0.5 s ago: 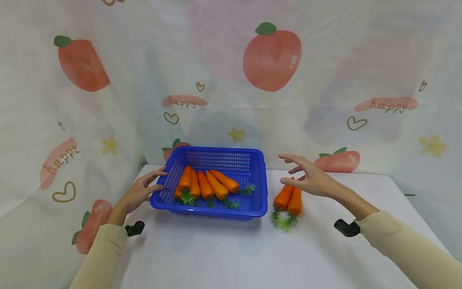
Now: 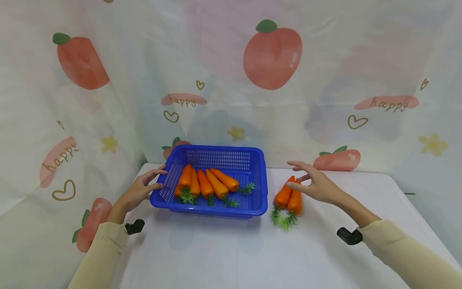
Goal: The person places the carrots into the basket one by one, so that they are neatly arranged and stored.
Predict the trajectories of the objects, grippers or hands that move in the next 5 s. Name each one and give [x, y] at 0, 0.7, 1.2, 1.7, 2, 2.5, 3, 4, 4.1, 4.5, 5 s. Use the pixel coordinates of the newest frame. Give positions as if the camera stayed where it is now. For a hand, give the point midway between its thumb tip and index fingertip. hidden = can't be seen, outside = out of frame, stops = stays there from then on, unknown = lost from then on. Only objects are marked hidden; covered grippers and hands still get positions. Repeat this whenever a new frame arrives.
orange toy carrot with green leaves: [295, 200] [295, 200] [295, 199] [295, 198] [295, 198] [297, 198] [301, 191] [293, 166] [290, 163] [287, 150] [284, 142]
right hand: [296, 173] [299, 188] [299, 191] [298, 192] [298, 192] [299, 192] [302, 186] [293, 162] [291, 159] [288, 146] [285, 137]

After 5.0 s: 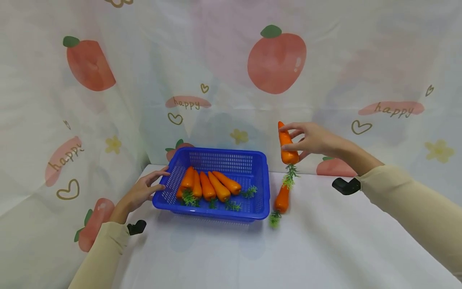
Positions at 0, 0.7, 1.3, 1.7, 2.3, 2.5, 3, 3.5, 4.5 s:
orange toy carrot with green leaves: [287, 145] [235, 150] [208, 161] [202, 171] [201, 177] stops
right hand: [288, 140] [237, 145] [211, 156] [205, 166] [204, 172] [203, 172] [203, 172] [210, 170] [268, 167]

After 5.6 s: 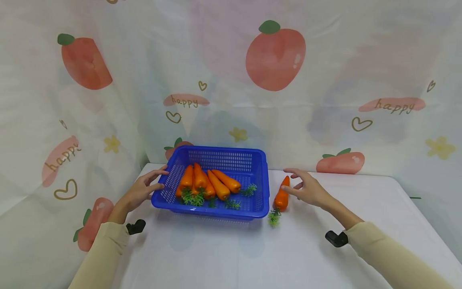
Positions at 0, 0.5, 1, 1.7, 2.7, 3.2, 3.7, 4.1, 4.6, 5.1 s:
orange toy carrot with green leaves: [282, 195] [282, 195] [282, 194] [282, 195] [290, 192] [303, 179] [306, 177] [301, 174] [282, 164] [256, 161]
right hand: [290, 179] [288, 185] [286, 189] [285, 189] [291, 184] [303, 172] [306, 170] [301, 167] [282, 158] [257, 156]

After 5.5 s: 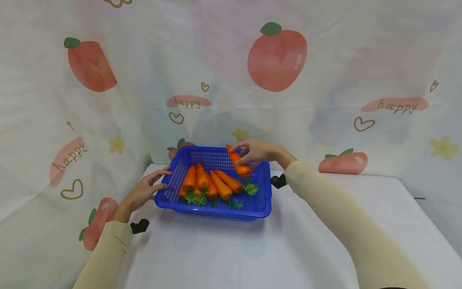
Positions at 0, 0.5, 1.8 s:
orange toy carrot with green leaves: [239, 162] [223, 168] [215, 178]
right hand: [241, 159] [225, 163] [216, 173]

